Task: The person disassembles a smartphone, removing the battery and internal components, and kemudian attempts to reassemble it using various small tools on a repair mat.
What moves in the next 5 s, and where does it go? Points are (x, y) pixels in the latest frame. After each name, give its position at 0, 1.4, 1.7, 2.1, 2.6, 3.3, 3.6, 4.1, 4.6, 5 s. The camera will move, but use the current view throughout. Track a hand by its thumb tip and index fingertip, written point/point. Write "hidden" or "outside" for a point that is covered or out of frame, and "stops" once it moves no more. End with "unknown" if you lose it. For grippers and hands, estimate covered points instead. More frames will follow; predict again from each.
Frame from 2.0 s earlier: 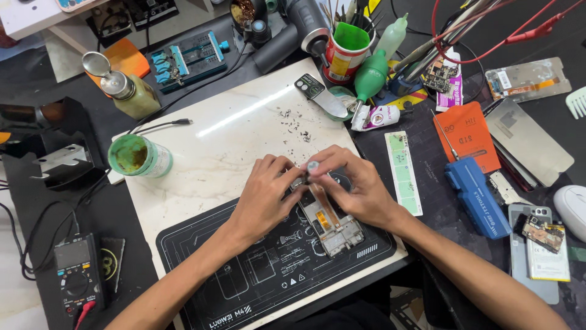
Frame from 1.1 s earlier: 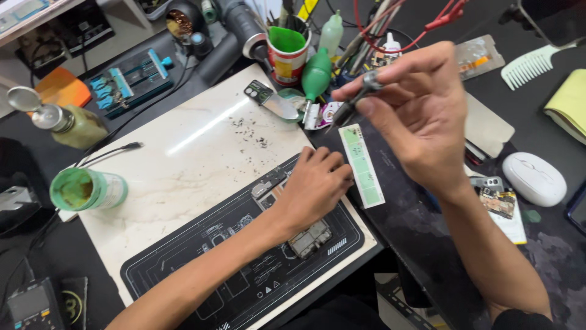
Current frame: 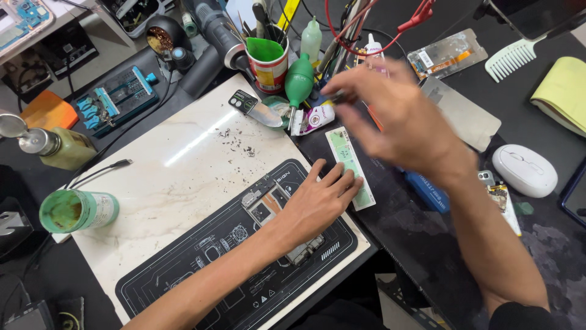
small precision screwdriver with silver cap: (337, 95) (224, 190) (219, 198) (222, 200) (222, 202) (220, 205) (228, 203) (232, 202) (217, 207) (223, 203)
left hand: (337, 199)/(357, 176) (216, 214)/(217, 197) (209, 216)/(217, 196) (209, 215)/(216, 196) (210, 216)/(219, 198) (216, 219)/(221, 203) stops
right hand: (338, 113)/(332, 95) (236, 193)/(235, 178) (228, 205)/(223, 194) (231, 209)/(223, 200) (232, 209)/(223, 201) (231, 211)/(221, 207) (238, 213)/(226, 208) (230, 216)/(233, 199) (227, 224)/(222, 214) (235, 212)/(228, 210)

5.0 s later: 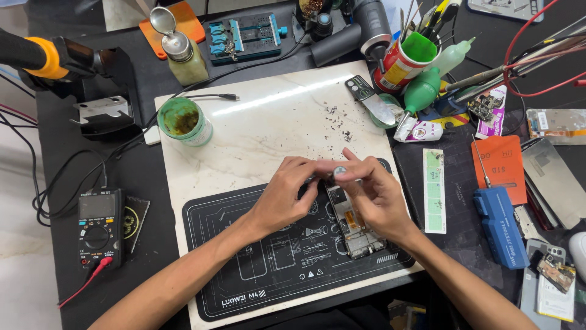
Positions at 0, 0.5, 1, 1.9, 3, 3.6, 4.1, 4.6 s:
small precision screwdriver with silver cap: (338, 173) (341, 183) (342, 172) (536, 123) (528, 130) (376, 155) (361, 157) (354, 160)
left hand: (316, 185)/(333, 170) (317, 188)/(331, 171) (320, 192)/(332, 164) (383, 208)/(417, 199) (434, 223)/(455, 210) (320, 168)/(329, 158) stops
right hand: (342, 187)/(344, 182) (332, 193)/(345, 184) (350, 180)/(353, 171) (547, 124)/outside (531, 141)/(569, 127) (382, 158)/(393, 147) (368, 163)/(378, 152) (361, 166)/(369, 157)

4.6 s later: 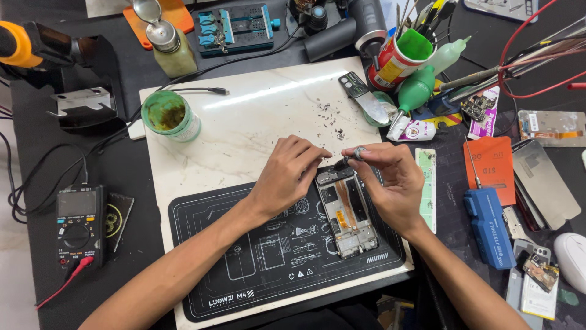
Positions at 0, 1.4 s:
right hand: (356, 165)/(365, 156) (336, 182)/(354, 164)

